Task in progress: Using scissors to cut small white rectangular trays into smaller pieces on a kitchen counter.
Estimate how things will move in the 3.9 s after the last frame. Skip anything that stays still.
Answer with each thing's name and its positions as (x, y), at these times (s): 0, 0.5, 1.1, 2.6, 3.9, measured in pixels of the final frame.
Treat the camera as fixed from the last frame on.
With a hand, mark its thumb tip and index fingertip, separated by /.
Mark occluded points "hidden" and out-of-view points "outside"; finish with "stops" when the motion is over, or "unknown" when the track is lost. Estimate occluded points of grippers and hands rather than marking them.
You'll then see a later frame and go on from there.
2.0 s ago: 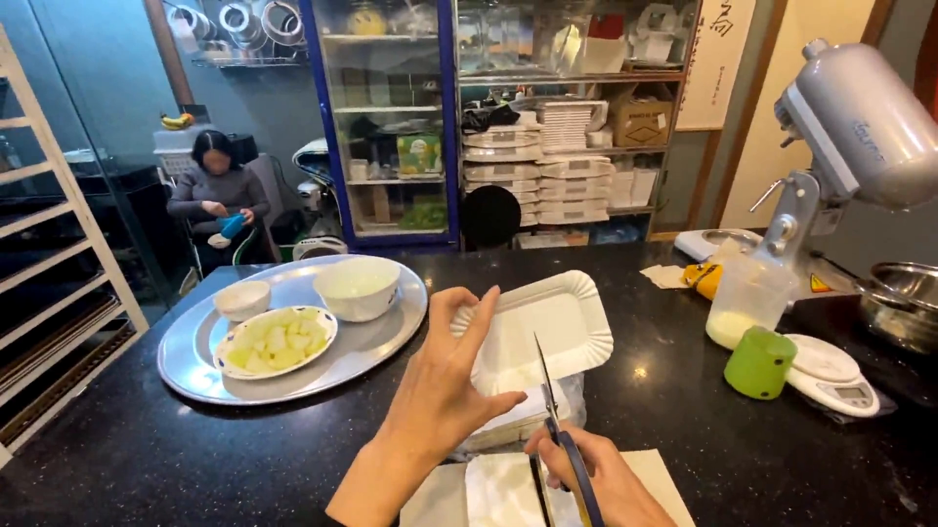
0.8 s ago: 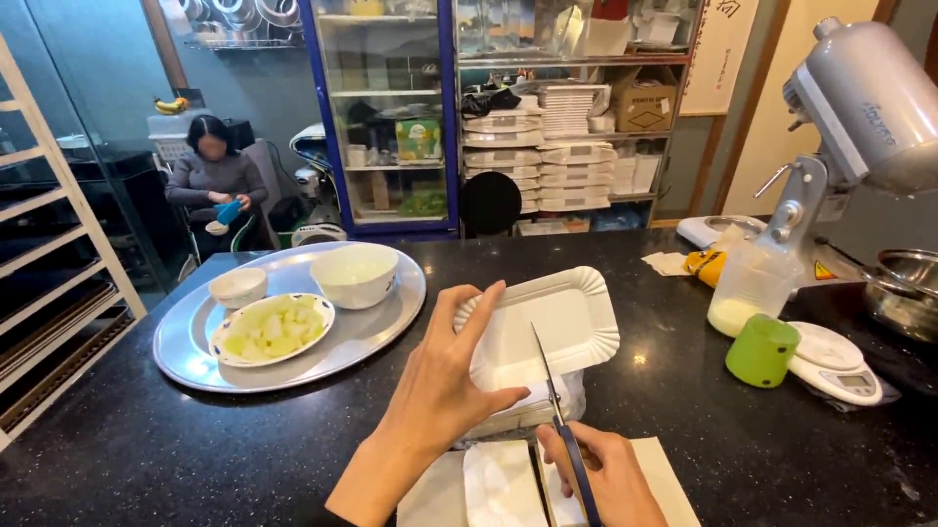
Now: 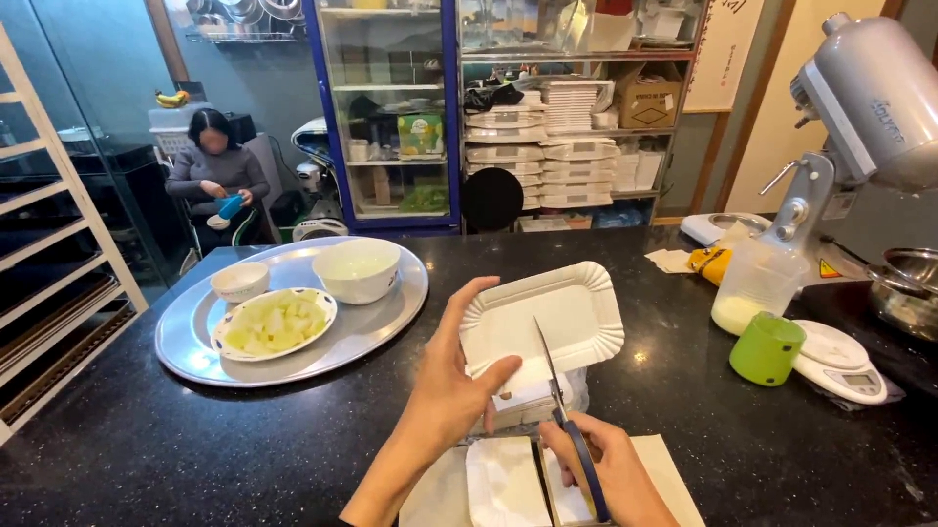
blue and yellow scissors: (561, 413) (570, 416) (570, 426) (632, 408) (626, 426)
white paper tray: (541, 325) (556, 345) (560, 360) (503, 472) (517, 475)
left hand: (517, 361)/(503, 282) (534, 380)/(520, 303) (535, 399)/(514, 314) (506, 511)/(495, 425) outside/(521, 444)
right hand: (537, 421)/(542, 446) (539, 406)/(547, 444) (534, 427)/(528, 415) (603, 410)/(593, 417) (601, 430)/(609, 465)

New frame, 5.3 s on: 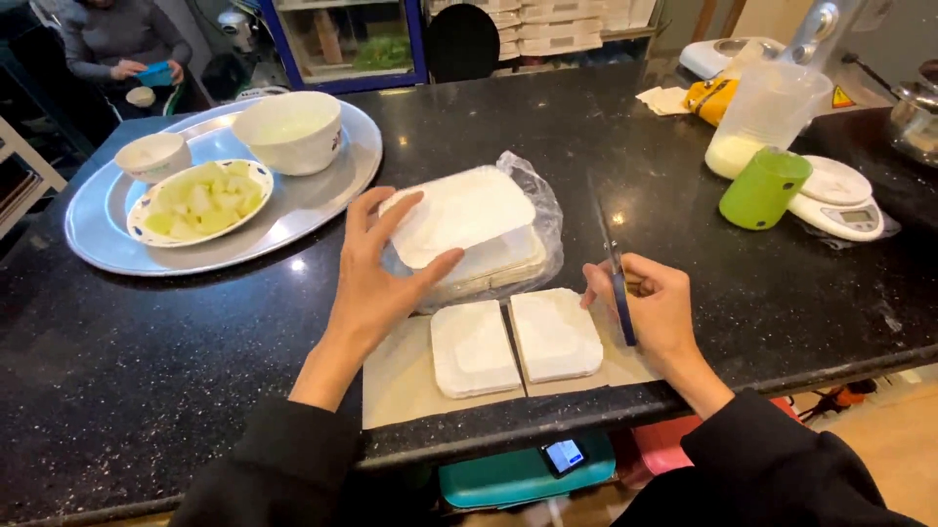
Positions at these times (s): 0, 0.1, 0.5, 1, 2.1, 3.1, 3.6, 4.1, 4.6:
blue and yellow scissors: (617, 271) (624, 247) (544, 279) (530, 251) (523, 254) (529, 257) (538, 254) (541, 260) (538, 267)
white paper tray: (457, 214) (452, 185) (481, 47) (489, 108) (491, 138) (501, 156) (515, 168) (520, 172) (504, 200)
left hand: (459, 259)/(419, 196) (455, 239)/(409, 171) (478, 135)/(424, 32) (476, 189)/(433, 72) (476, 219)/(435, 108) (485, 242)/(458, 144) (495, 250)/(472, 155) (498, 257)/(472, 164) (494, 285)/(471, 188)
right hand: (586, 270)/(589, 279) (593, 256)/(596, 259) (527, 284)/(496, 292) (512, 257)/(491, 281) (503, 259)/(500, 304) (503, 266)/(496, 298) (504, 254)/(499, 290) (505, 264)/(500, 284) (508, 280)/(511, 308)

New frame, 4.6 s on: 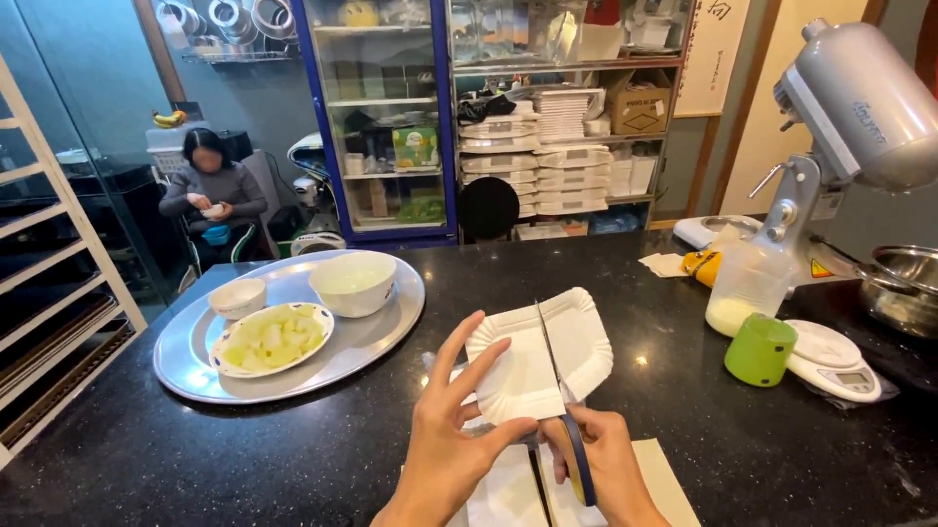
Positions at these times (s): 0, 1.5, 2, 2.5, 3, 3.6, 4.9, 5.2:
blue and yellow scissors: (566, 410) (602, 387) (597, 398) (637, 402) (628, 401) (629, 406) (623, 407) (635, 407)
white paper tray: (539, 356) (508, 485) stops
white paper tray: (515, 387) (515, 387) (515, 387) (515, 387) (515, 387) (515, 387) (505, 384) (497, 376)
left hand: (532, 425)/(515, 346) outside/(498, 442) outside/(501, 448) (616, 520)/(599, 430) (613, 523)/(597, 436) (538, 420)/(530, 373) (501, 408)/(474, 366) (503, 408)/(470, 359)
right hand: (540, 421)/(543, 447) (612, 400)/(633, 404) (586, 417)/(613, 424) (612, 404)/(626, 423) (604, 414)/(618, 416) (601, 417)/(617, 415) (599, 420)/(614, 419) (606, 409)/(619, 410)

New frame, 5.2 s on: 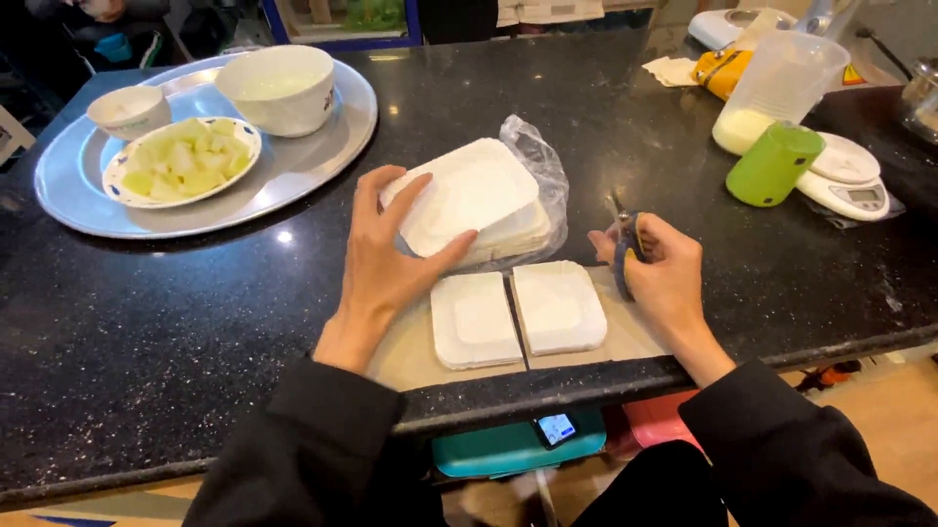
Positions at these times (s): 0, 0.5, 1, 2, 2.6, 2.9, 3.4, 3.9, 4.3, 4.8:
blue and yellow scissors: (626, 234) (646, 204) (598, 249) (536, 258) (537, 258) (536, 259) (542, 260) (540, 263) (549, 259) (551, 263)
white paper tray: (460, 195) (505, 188) (451, 48) (517, 119) (506, 128) (507, 136) (512, 140) (510, 142) (524, 157) (530, 165)
left hand: (471, 238)/(428, 180) (516, 259)/(481, 155) (474, 128)/(425, 10) (511, 212)/(479, 83) (501, 218)/(472, 96) (501, 226)/(469, 102) (507, 227)/(466, 107) (505, 230)/(466, 114) (519, 244)/(492, 133) (524, 248)/(493, 135)
right hand: (592, 238)/(605, 238) (600, 210)/(601, 213) (567, 254)/(549, 282) (508, 260)/(497, 299) (514, 263)/(504, 301) (510, 264)/(515, 309) (514, 265)/(531, 318) (509, 269)/(514, 309) (517, 252)/(511, 298) (515, 258)/(525, 306)

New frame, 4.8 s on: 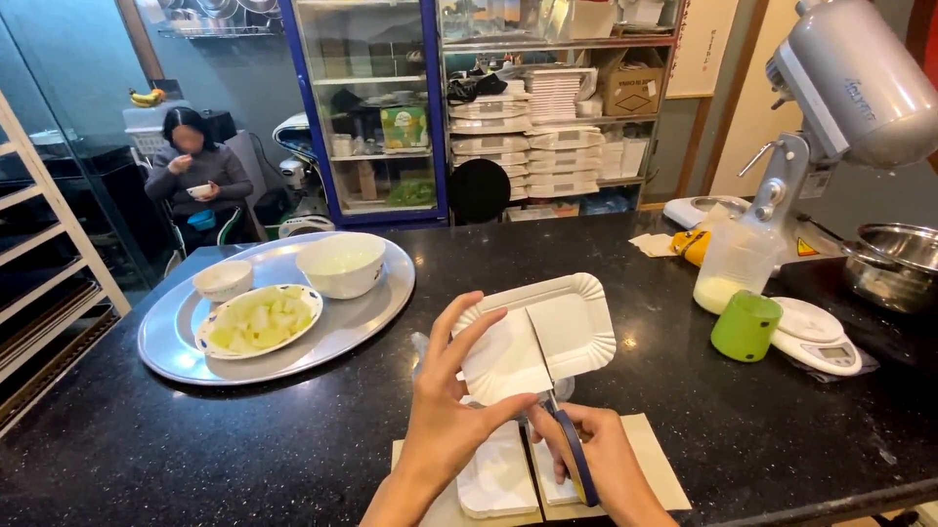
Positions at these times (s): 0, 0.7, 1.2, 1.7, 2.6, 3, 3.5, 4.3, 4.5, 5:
blue and yellow scissors: (558, 408) (562, 411) (559, 403) (554, 466) (581, 377) (583, 385) (614, 379) (612, 384) (614, 380) (560, 400)
white paper tray: (533, 338) (537, 354) (538, 353) (484, 377) (494, 465) stops
white paper tray: (509, 369) (509, 369) (509, 369) (509, 369) (509, 369) (509, 369) (509, 369) (526, 359) (522, 362) (502, 246)
left hand: (533, 396)/(508, 318) (541, 413)/(520, 334) (527, 418)/(518, 335) (504, 422)/(479, 331) (509, 515)/(496, 429) (521, 512)/(507, 422) (502, 404)/(480, 346) (500, 401)/(466, 346) (492, 400)/(462, 343) (486, 292)/(457, 229)
right hand: (529, 404)/(539, 447) (538, 413)/(546, 452) (530, 406)/(551, 444) (514, 442)/(530, 497) (563, 394)/(567, 395) (574, 405)/(576, 409) (590, 394)/(599, 383) (591, 400)/(596, 385) (593, 394)/(600, 378) (537, 386)/(529, 423)

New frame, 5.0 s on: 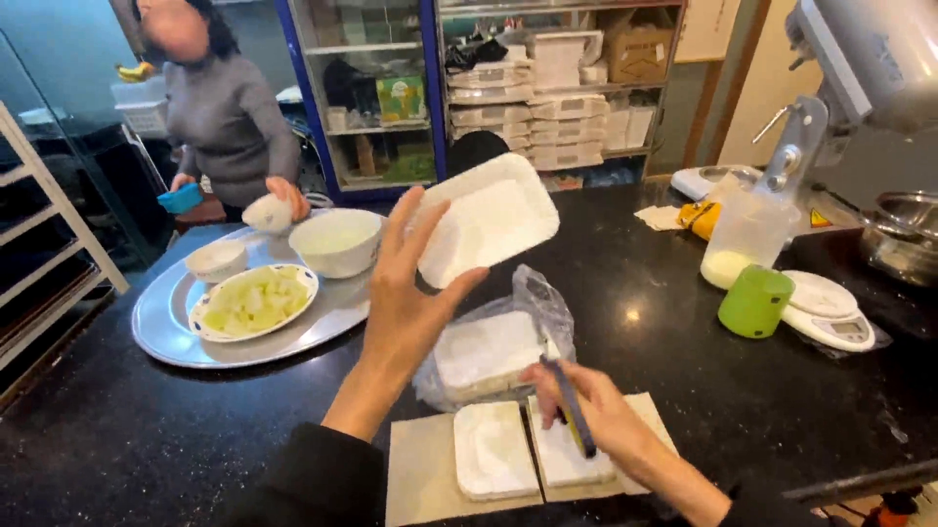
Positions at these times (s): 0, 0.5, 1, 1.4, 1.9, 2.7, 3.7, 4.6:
blue and yellow scissors: (560, 381) (536, 357) (537, 358) (539, 362) (538, 368) (539, 374) (544, 372) (549, 389)
white paper tray: (481, 220) (459, 227) hidden hidden hidden hidden hidden hidden
left hand: (480, 270)/(448, 202) (508, 324)/(489, 243) (505, 333)/(477, 249) (505, 334)/(471, 248) (503, 345)/(471, 258) (505, 349)/(467, 259) (517, 373)/(486, 286) (513, 388)/(482, 294)
right hand: (535, 367)/(527, 404) (520, 352)/(505, 384) (524, 358)/(506, 387) (524, 368)/(504, 387) (517, 372)/(512, 407) (514, 383)/(516, 410) (517, 373)/(524, 412) (527, 383)/(528, 441)

